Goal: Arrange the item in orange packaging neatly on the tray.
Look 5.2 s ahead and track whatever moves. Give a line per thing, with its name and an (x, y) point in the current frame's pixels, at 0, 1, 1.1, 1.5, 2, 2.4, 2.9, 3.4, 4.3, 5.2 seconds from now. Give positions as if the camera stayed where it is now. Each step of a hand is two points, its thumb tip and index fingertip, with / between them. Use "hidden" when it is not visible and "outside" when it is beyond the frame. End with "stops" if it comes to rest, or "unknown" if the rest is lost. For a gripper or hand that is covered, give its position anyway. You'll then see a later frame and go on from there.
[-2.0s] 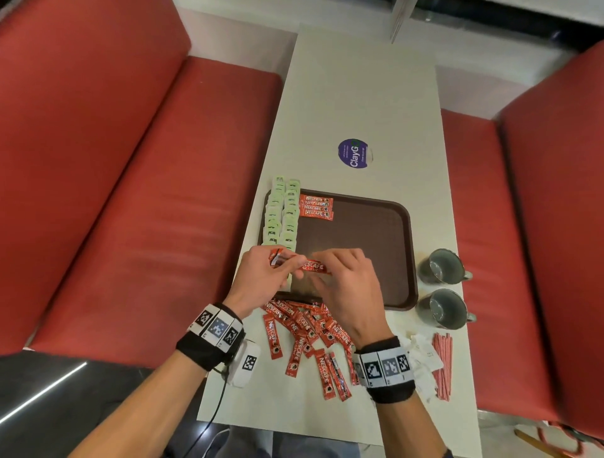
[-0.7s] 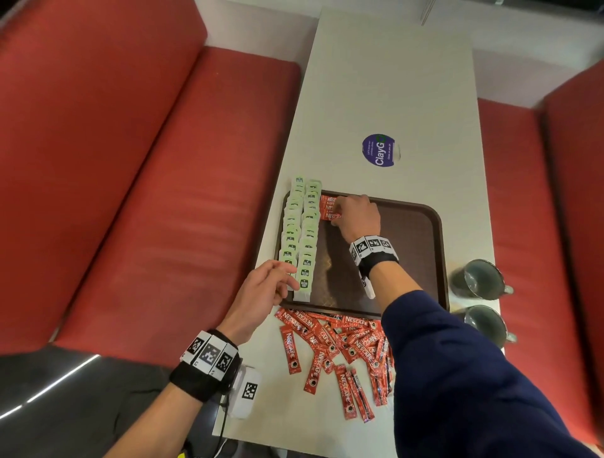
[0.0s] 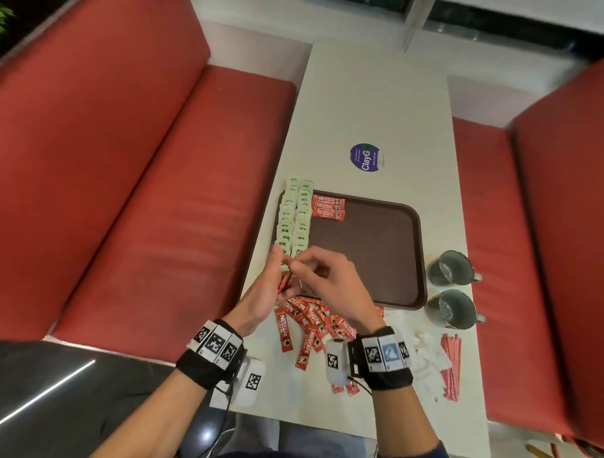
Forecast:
orange Nescafe sachet: (285, 280) (331, 268) (326, 271) (318, 269) (318, 250) (331, 221) (330, 222) (325, 219) (323, 230) (319, 243)
left hand: (280, 244)/(314, 264) (315, 280)/(313, 269) (309, 276)/(308, 275) (309, 265)/(308, 269) (308, 249)/(308, 254) (272, 253)/(269, 247) (270, 264)/(269, 253) (270, 262)/(268, 252) (269, 260)/(265, 248) (313, 234)/(312, 231)
right hand: (293, 263)/(292, 265) (330, 272)/(329, 273) (332, 275)/(329, 275) (338, 277)/(329, 279) (322, 258)/(326, 247) (338, 229)/(341, 221) (335, 225)/(337, 219) (334, 219)/(331, 215) (329, 232)/(329, 226) (316, 247)/(316, 242)

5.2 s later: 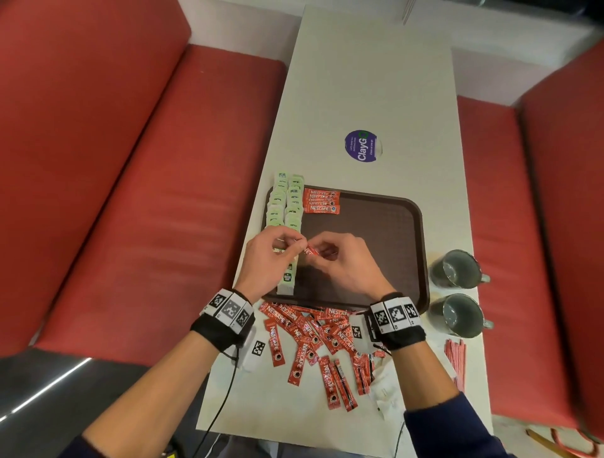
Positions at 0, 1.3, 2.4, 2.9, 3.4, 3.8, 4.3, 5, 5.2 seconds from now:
orange Nescafe sachet: (310, 250) (319, 214) stops
orange Nescafe sachet: hidden hidden hidden hidden hidden hidden (344, 340) (342, 331) (330, 338)
orange Nescafe sachet: hidden hidden hidden hidden hidden hidden hidden (294, 326) (302, 335)
orange Nescafe sachet: hidden hidden hidden hidden hidden hidden (303, 314) (289, 327) (293, 333)
left hand: (303, 241)/(301, 238) (252, 259)/(254, 246) (255, 272)/(257, 260) (276, 354)/(288, 324) (287, 370)/(277, 353) (278, 363)/(272, 350) (303, 321)/(305, 327) (314, 327)/(306, 339) (329, 342)/(318, 349)
right hand: (306, 255)/(306, 249) (338, 212)/(339, 211) (332, 216)/(347, 212) (317, 368)/(342, 320) (328, 356)/(329, 338) (347, 330)/(346, 325) (341, 352)/(339, 362) (347, 340)/(346, 334) (332, 357)/(338, 333)

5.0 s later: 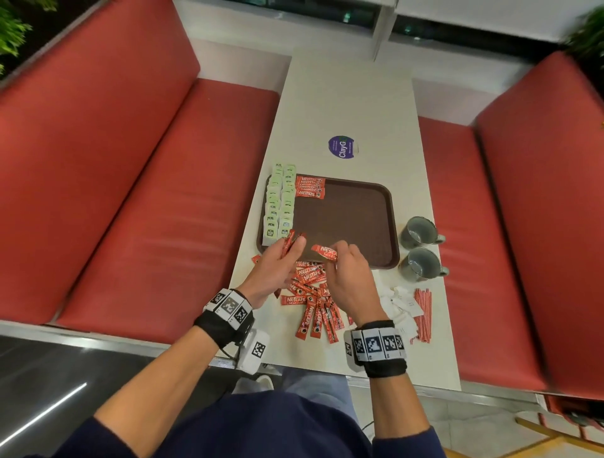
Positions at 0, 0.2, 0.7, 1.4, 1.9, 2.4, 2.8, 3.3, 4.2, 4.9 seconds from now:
orange Nescafe sachet: (326, 252) (316, 247) (310, 239) (302, 250) (321, 243) (318, 216) (311, 199) (309, 198) (309, 198) (308, 192)
orange Nescafe sachet: (291, 242) (296, 242) (280, 237) (292, 244) (292, 230) (282, 211) (266, 215) (268, 209) (271, 207) (286, 210)
orange Nescafe sachet: (287, 243) (290, 241) (274, 237) (293, 243) (287, 228) (276, 214) (260, 221) (262, 221) (264, 215) (275, 219)
left hand: (304, 239)/(299, 254) (315, 245)/(308, 254) (301, 238)/(297, 238) (313, 253)/(296, 263) (304, 240)/(290, 249) (294, 223)/(286, 225) (277, 221)/(272, 231) (273, 213)/(273, 232) (268, 216)/(275, 229) (284, 221)/(287, 230)
right hand: (330, 258)/(329, 256) (318, 261)/(322, 249) (331, 241)/(329, 240) (321, 242)/(319, 242) (342, 244)/(341, 240) (335, 221)/(336, 218) (326, 202)/(326, 201) (320, 199)/(328, 196) (306, 199)/(330, 195) (298, 209)/(299, 214)

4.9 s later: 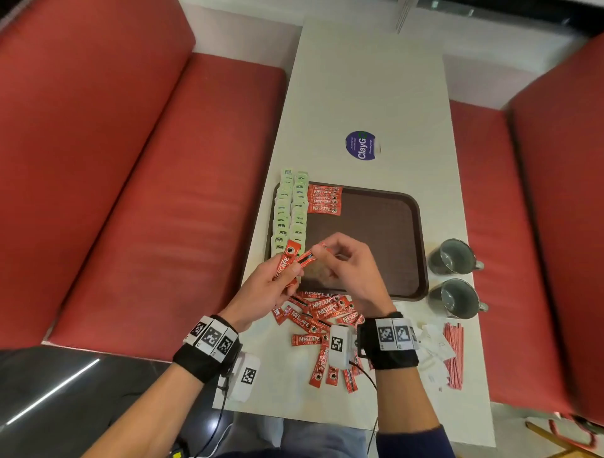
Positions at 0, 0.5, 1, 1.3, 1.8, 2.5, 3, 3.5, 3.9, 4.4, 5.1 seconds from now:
orange Nescafe sachet: (303, 260) (314, 251) (320, 260) (329, 237) (324, 215) stops
orange Nescafe sachet: (287, 258) (279, 248) (284, 248) (281, 247) (275, 253) (276, 255) (290, 255) (308, 270) (314, 262) (324, 221) (322, 216)
orange Nescafe sachet: hidden hidden hidden hidden hidden hidden hidden (279, 273) (280, 268) (267, 272) (263, 272)
left hand: (298, 263)/(302, 271) (282, 250)/(295, 267) (303, 250)/(304, 252) (298, 249)/(300, 248) (281, 255)/(286, 268) (282, 258)/(288, 268) (289, 261)/(298, 273) (301, 267)/(297, 279) (299, 260)/(300, 268) (281, 268)/(285, 274) (278, 269)/(281, 274)
right hand: (316, 249)/(316, 254) (334, 260)/(327, 249) (338, 264)/(340, 258) (349, 244)/(348, 242) (339, 216)/(339, 216) (325, 215)/(342, 211) (326, 208)/(333, 213) (328, 269)/(331, 270) (331, 267)/(331, 265) (336, 224)/(339, 223) (332, 217)/(340, 212)

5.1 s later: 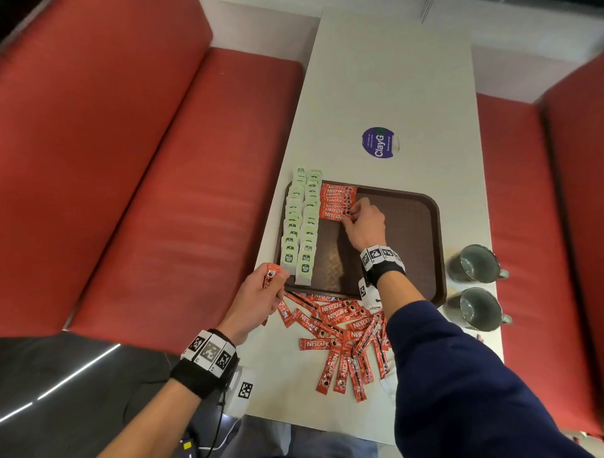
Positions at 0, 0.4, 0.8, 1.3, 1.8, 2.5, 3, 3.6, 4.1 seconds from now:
orange Nescafe sachet: (271, 275) (273, 273) (294, 280) (307, 304) (314, 287) (356, 232) (336, 222) (335, 220) (337, 225)
orange Nescafe sachet: hidden hidden (288, 309) (293, 308) (299, 307) (285, 279) (270, 296) (271, 295) (274, 277)
left hand: (286, 271)/(289, 277) (282, 274)/(291, 277) (297, 280)/(309, 282) (317, 308)/(317, 317) (307, 287)/(306, 297) (288, 278)/(297, 270) (276, 282)/(284, 282) (280, 281)/(285, 283) (281, 278)/(291, 287)
right hand: (345, 218)/(353, 213) (335, 219)/(357, 210) (313, 233)/(314, 243) (319, 295)/(317, 302) (344, 282)/(342, 289) (372, 244)/(376, 240) (355, 224)/(356, 226) (353, 221)/(357, 221) (338, 223)/(339, 224)

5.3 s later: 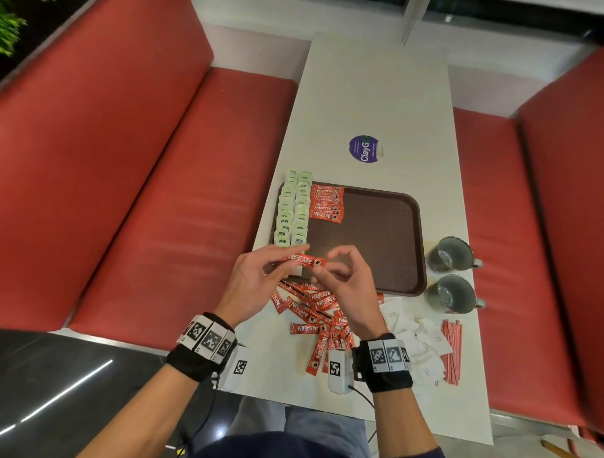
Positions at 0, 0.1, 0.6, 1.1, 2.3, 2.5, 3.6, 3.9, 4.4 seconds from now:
orange Nescafe sachet: (305, 260) (301, 257) (301, 265) (303, 256) (323, 224) stops
left hand: (295, 264)/(304, 244) (294, 261)/(296, 240) (293, 262)/(292, 256) (292, 254)/(292, 251) (280, 298)/(267, 277) (279, 307)/(267, 288) (258, 295)/(267, 297) (307, 348)/(292, 335) (297, 350)/(297, 329)
right hand: (318, 269)/(329, 259) (317, 268)/(324, 257) (322, 273)/(322, 269) (323, 261)/(324, 258) (339, 219)/(344, 220) (316, 260)/(318, 260) (292, 316)/(296, 322) (313, 355)/(332, 349) (313, 359)/(326, 359)

